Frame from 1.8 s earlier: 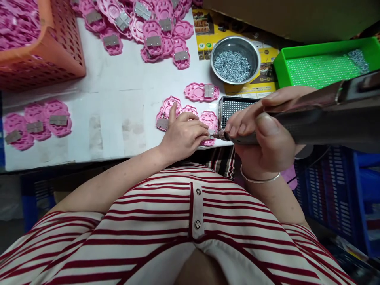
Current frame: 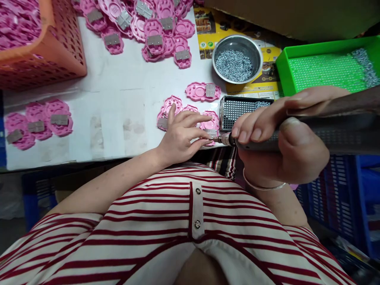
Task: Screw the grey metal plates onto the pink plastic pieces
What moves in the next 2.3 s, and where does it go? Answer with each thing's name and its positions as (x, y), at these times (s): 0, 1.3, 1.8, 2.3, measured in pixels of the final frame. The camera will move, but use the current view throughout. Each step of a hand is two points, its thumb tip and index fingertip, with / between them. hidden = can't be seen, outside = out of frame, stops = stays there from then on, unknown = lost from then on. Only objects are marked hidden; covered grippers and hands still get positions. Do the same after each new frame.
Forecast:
grey electric screwdriver: (315, 133) hidden (340, 124) (336, 112)
left hand: (209, 138)/(207, 139) (207, 138)/(208, 131) stops

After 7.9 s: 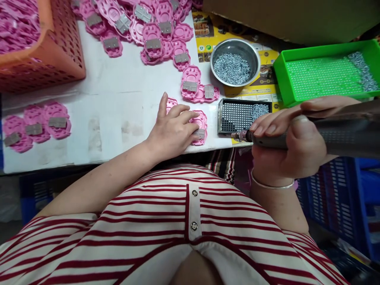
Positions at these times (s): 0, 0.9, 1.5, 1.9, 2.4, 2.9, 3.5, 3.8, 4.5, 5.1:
grey electric screwdriver: (321, 136) (332, 113) (321, 101) (322, 120) (321, 136) (316, 132) (309, 124) (305, 121) (308, 124) (312, 129)
pink plastic piece with grey plate: (198, 127) (206, 128) stops
left hand: (198, 134)/(199, 132) (204, 133)/(207, 130) (206, 133)/(207, 130) (205, 133)/(208, 130) (215, 139)/(216, 139) (209, 133)/(209, 131) (209, 134)/(209, 132) (209, 133)/(209, 132) (209, 133)/(209, 132) (211, 140)/(211, 139)
right hand: (293, 117)/(290, 114) (290, 93)/(306, 80) (269, 89)/(280, 79) (290, 100)/(284, 108) unknown

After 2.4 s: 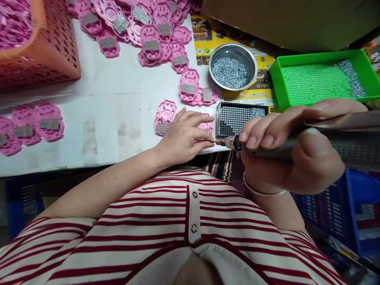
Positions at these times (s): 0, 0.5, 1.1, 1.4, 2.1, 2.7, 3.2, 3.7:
grey electric screwdriver: (318, 146) (313, 141) (305, 131) (301, 128) (305, 133) (310, 140) (306, 136) (299, 124)
left hand: (213, 142)/(214, 141) (207, 136)/(207, 134) (207, 136)/(207, 134) (207, 136)/(207, 135) (207, 136)/(207, 134) (209, 142)/(209, 142) (209, 141)/(207, 131) (206, 138)/(206, 134)

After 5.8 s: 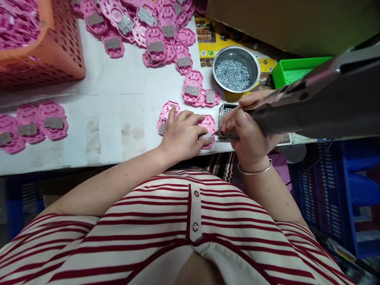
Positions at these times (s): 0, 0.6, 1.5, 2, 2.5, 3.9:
grey electric screwdriver: (300, 111) (321, 119) (309, 142) (302, 133) (301, 132) hidden
left hand: (208, 139)/(209, 136) (211, 139)/(210, 135) (211, 146)/(209, 131) (208, 145)/(209, 131) (211, 146)/(212, 128) (209, 140)/(209, 134)
right hand: (240, 111)/(246, 97) (277, 104)/(288, 96) (257, 132)/(268, 118) (240, 124)/(243, 124) (246, 127)/(238, 136) unknown

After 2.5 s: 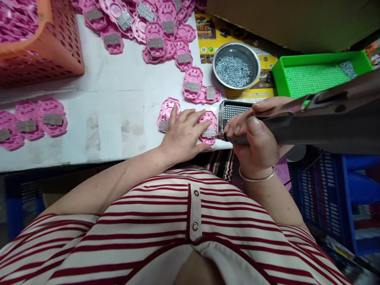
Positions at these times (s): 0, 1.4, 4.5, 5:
grey electric screwdriver: (303, 125) hidden (329, 118) (345, 136)
left hand: (211, 143)/(213, 125) (210, 137)/(209, 131) (211, 143)/(208, 131) (218, 143)/(221, 123)

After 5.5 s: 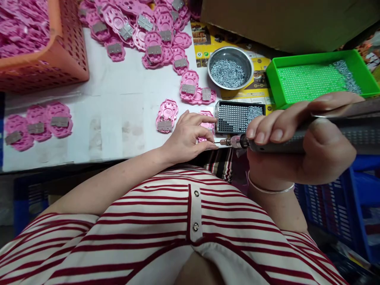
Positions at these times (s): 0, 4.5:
grey electric screwdriver: (318, 139) (294, 100)
left hand: (215, 142)/(213, 142) (207, 143)/(206, 130)
right hand: (313, 124)/(325, 109) (245, 91)/(239, 85)

